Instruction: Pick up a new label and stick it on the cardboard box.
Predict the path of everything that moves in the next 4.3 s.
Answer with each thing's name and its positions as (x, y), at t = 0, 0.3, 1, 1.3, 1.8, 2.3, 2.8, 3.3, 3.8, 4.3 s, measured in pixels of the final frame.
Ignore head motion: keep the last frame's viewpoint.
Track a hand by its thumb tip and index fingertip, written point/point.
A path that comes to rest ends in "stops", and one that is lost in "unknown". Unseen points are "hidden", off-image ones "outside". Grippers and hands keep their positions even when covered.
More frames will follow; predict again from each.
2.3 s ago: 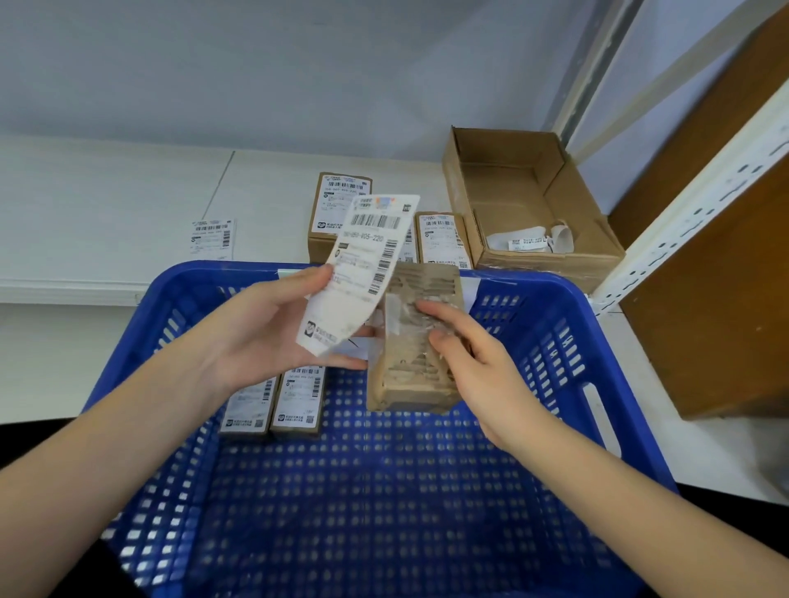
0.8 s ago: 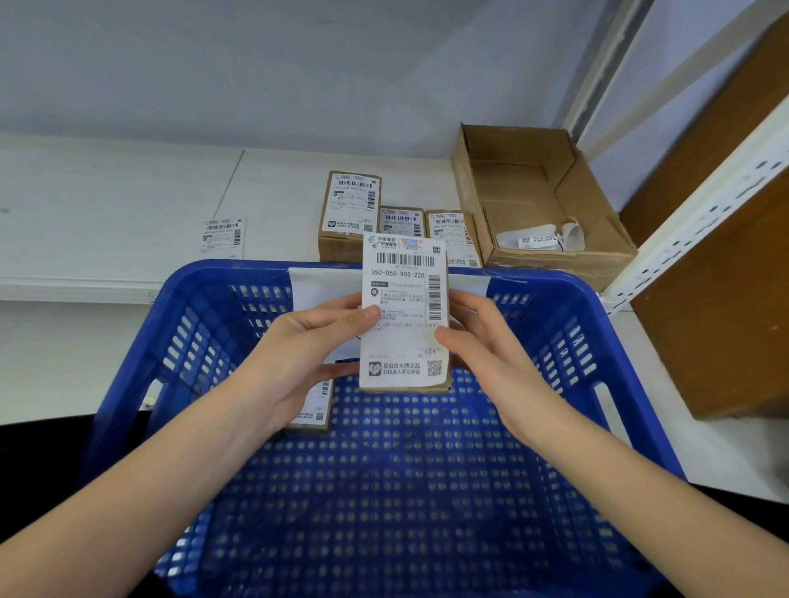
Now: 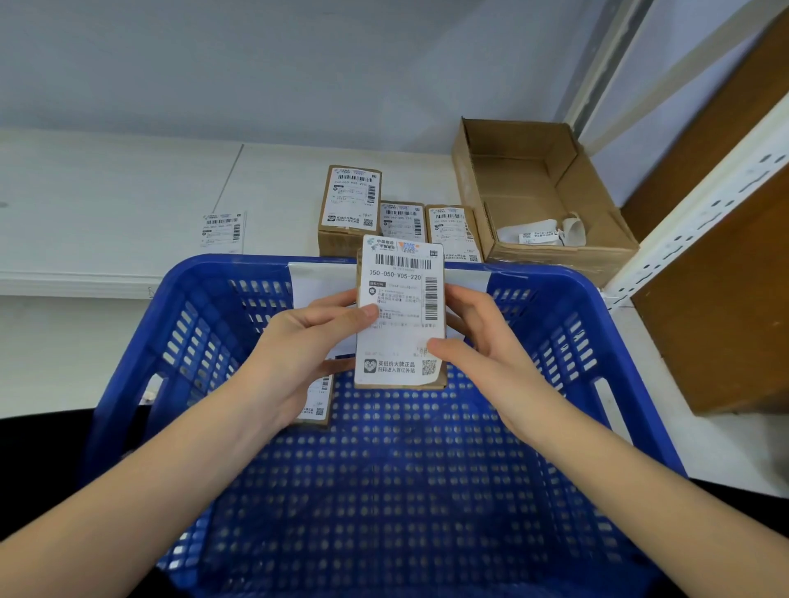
white shipping label: (401, 312) (400, 315) (393, 309) (389, 308) (421, 319) (422, 332) (432, 348) (413, 317) (416, 316) (409, 344)
small taped cardboard box: (401, 316) (400, 317) (393, 313) (390, 312) (421, 321) (422, 333) (431, 348) (413, 319) (416, 318) (406, 346)
left hand: (375, 311)/(382, 309) (371, 311)/(380, 309) (364, 306)/(373, 302) (361, 304)/(367, 299) (389, 319)/(393, 323) (392, 329)/(397, 332) (404, 344)/(409, 345) (382, 317)/(383, 325) (391, 313)/(346, 342) (404, 331)/(417, 278)
right hand: (426, 342)/(434, 287) (427, 345)/(435, 286) (416, 362)/(429, 282) (415, 386)/(429, 277) (424, 376)/(450, 233) (448, 308)/(453, 273) (498, 253)/(471, 283) (430, 327)/(449, 257) (434, 324)/(461, 254) (410, 344)/(437, 277)

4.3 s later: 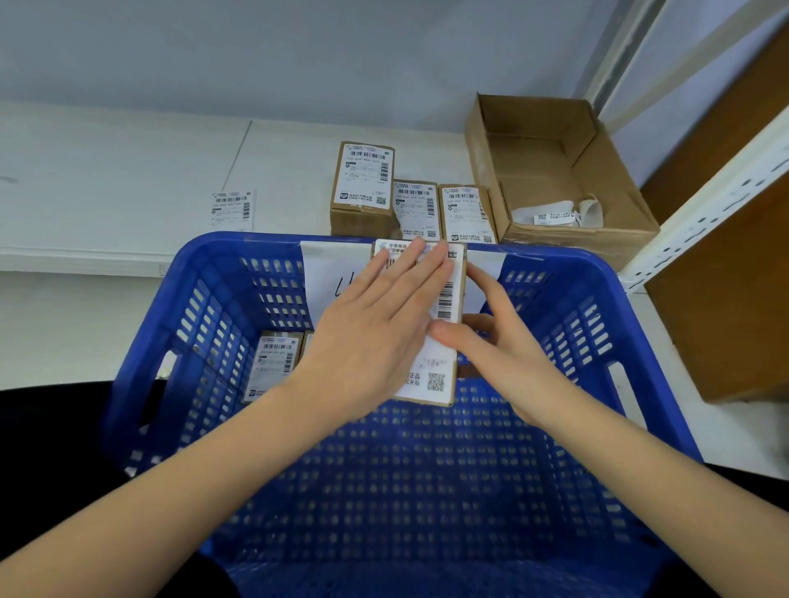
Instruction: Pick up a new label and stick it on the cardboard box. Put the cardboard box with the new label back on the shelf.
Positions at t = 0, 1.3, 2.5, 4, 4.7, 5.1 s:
white shipping label: (425, 323) (474, 266) (392, 279) (247, 160) (315, 235) (351, 322)
small taped cardboard box: (423, 324) (471, 274) (392, 283) (251, 169) (316, 241) (349, 328)
small labeled cardboard box: (364, 183) (364, 183) (364, 183) (361, 180) (396, 232) (423, 307)
left hand: (421, 310)/(435, 256) (455, 371)/(484, 332) (433, 300)/(366, 250) (291, 175)/(218, 75) (350, 253)/(295, 170) (380, 339)/(336, 265)
right hand: (427, 322)/(455, 255) (496, 264)/(486, 240) (385, 330)/(417, 250) (324, 191)/(369, 162) (357, 253)/(409, 194) (384, 331)/(438, 266)

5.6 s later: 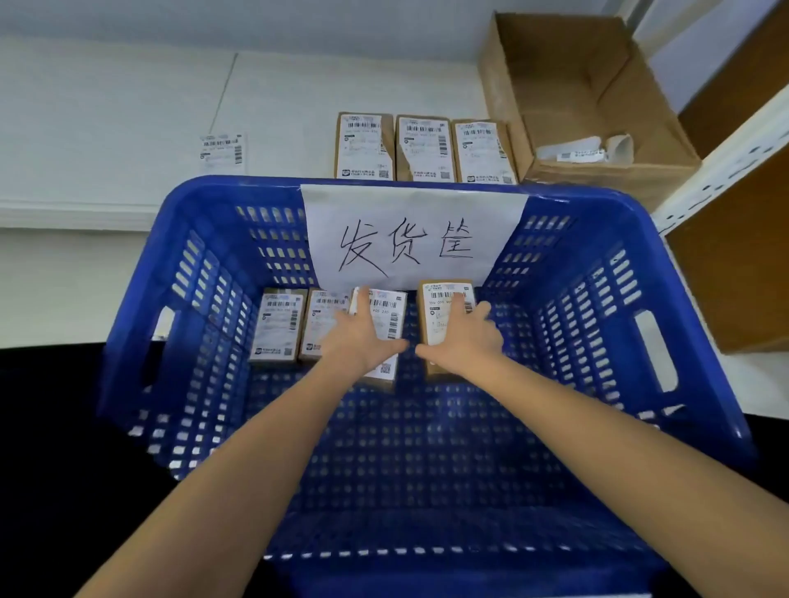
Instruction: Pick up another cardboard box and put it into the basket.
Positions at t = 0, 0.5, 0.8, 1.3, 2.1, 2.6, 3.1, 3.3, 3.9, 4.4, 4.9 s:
small labeled cardboard box: (446, 325) (429, 334) (422, 330) (419, 337) stops
small cardboard box with torn label: (365, 148) (365, 148) (365, 148) (365, 148) (365, 148) (365, 148) (365, 148) (365, 148) (363, 150) (343, 145) (342, 139)
small cardboard box with torn label: (424, 150) (424, 150) (424, 150) (424, 150) (424, 150) (424, 150) (424, 150) (424, 150) (422, 150) (399, 144) (402, 132)
torn white shipping label: (364, 148) (364, 148) (364, 148) (364, 148) (364, 148) (364, 148) (364, 148) (364, 148) (364, 148) (342, 138) (339, 130)
left hand: (406, 341)/(363, 286) (407, 325)/(365, 278) (403, 324)/(363, 282) (387, 329)/(352, 307) (378, 356)/(389, 312) (375, 315)/(376, 268) (375, 198)/(360, 149) (378, 161)/(357, 112) (386, 148)/(363, 126) (366, 136)/(342, 108) (365, 130)/(339, 105)
right hand: (413, 346)/(459, 290) (400, 356)/(438, 311) (395, 348)/(428, 308) (417, 369)/(420, 333) (413, 365)/(405, 326) (414, 315)/(410, 275) (422, 201)/(424, 159) (414, 163)/(418, 124) (396, 151)/(401, 131) (366, 154)/(375, 117) (371, 142)/(384, 104)

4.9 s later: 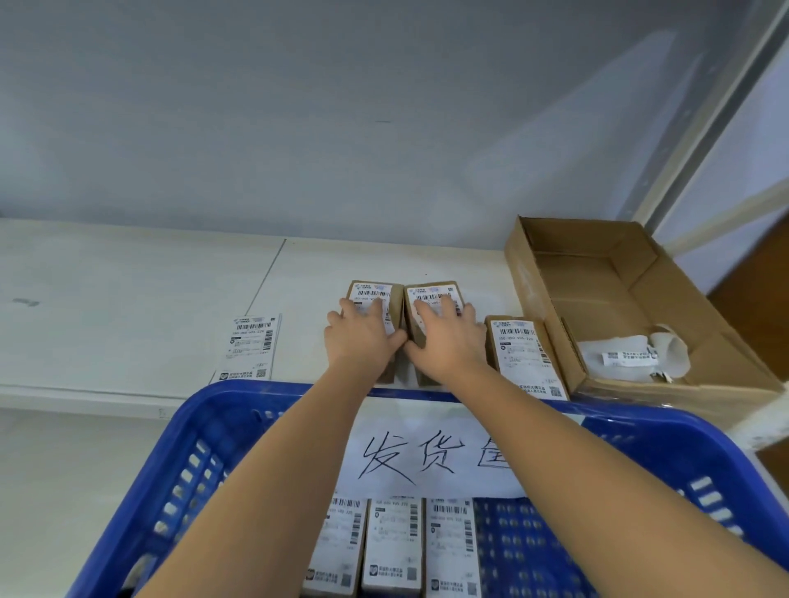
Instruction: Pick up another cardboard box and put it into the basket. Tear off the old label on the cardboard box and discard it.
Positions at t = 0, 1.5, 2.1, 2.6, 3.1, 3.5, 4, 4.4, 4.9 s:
small cardboard box with torn label: (374, 325) (426, 333) (439, 509) (496, 594) outside outside (513, 578) outside outside
small cardboard box with torn label: (436, 327) (537, 339) stops
torn white shipping label: (371, 308) (415, 302) (422, 429) (475, 500) (476, 520) (482, 556) (494, 502) (497, 519) (507, 512)
left hand: (399, 326)/(374, 299) (470, 336)/(429, 299) (420, 471)/(397, 428) outside outside/(416, 432) outside/(446, 500) outside/(430, 524) outside/(435, 541) outside/(437, 540)
right hand: (404, 338)/(419, 300) (489, 358)/(474, 326) outside/(454, 549) outside/(530, 508) outside/(500, 513) outside/(481, 555) outside outside outside

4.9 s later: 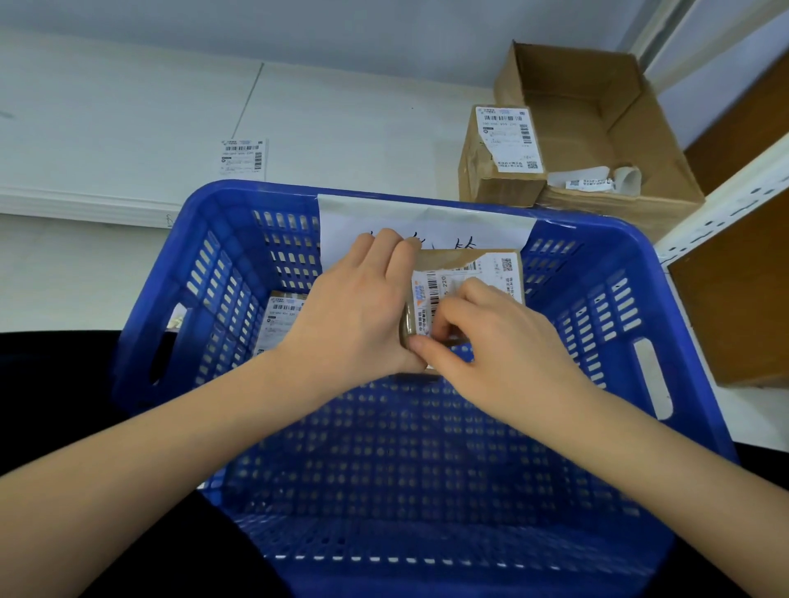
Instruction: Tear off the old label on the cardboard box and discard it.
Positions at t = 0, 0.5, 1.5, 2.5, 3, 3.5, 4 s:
small cardboard box with torn label: (462, 298) (469, 312) (470, 315) (477, 312) (475, 311) (486, 321) (473, 316)
torn white shipping label: (464, 291) (473, 300) (475, 305) (480, 304) (477, 303) (489, 310) (479, 305)
left hand: (439, 346)/(406, 258) (429, 370)/(410, 283) (420, 369)/(413, 285) (416, 357)/(417, 278) (421, 384)/(416, 279) (422, 389)/(428, 288) (407, 391)/(419, 288)
right hand: (407, 337)/(436, 340) (415, 341)/(440, 343) (424, 348)/(448, 359) (432, 352)/(449, 360) (430, 338)/(459, 353) (442, 344)/(464, 365) (431, 336)/(448, 353)

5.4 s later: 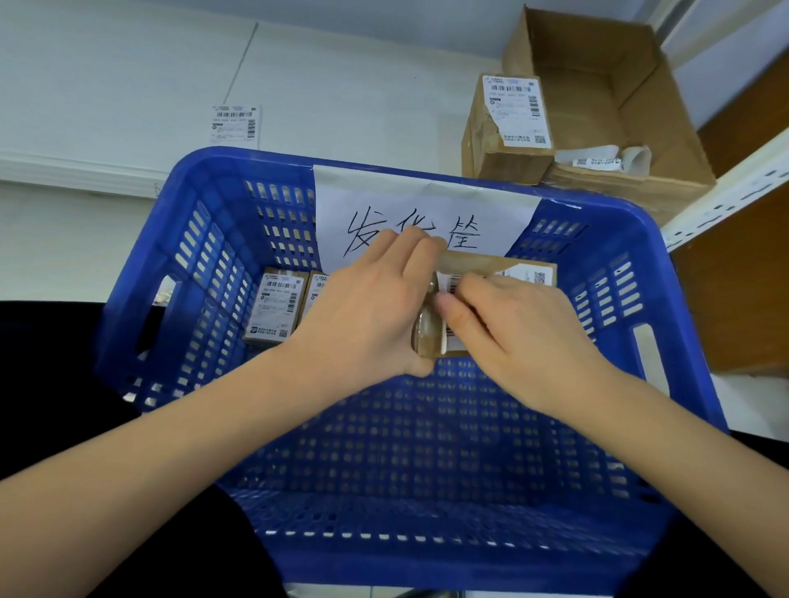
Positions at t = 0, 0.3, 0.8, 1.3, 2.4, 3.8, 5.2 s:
small cardboard box with torn label: (486, 300) (482, 301) (488, 300) (491, 283) (487, 293) (480, 294) (487, 289)
torn white shipping label: (505, 281) (502, 284) (497, 290) (508, 282) (519, 291) (508, 298) (517, 288)
left hand: (414, 363)/(430, 265) (412, 366)/(429, 267) (421, 354)/(430, 256) (428, 341)/(429, 235) (442, 354)/(475, 248) (437, 347)/(461, 245) (441, 344)/(466, 238)
right hand: (440, 296)/(468, 325) (440, 299)/(461, 318) (465, 295)/(492, 332) (512, 275)/(526, 313) (523, 264)/(522, 243) (532, 256)/(493, 248) (507, 325)/(498, 319)

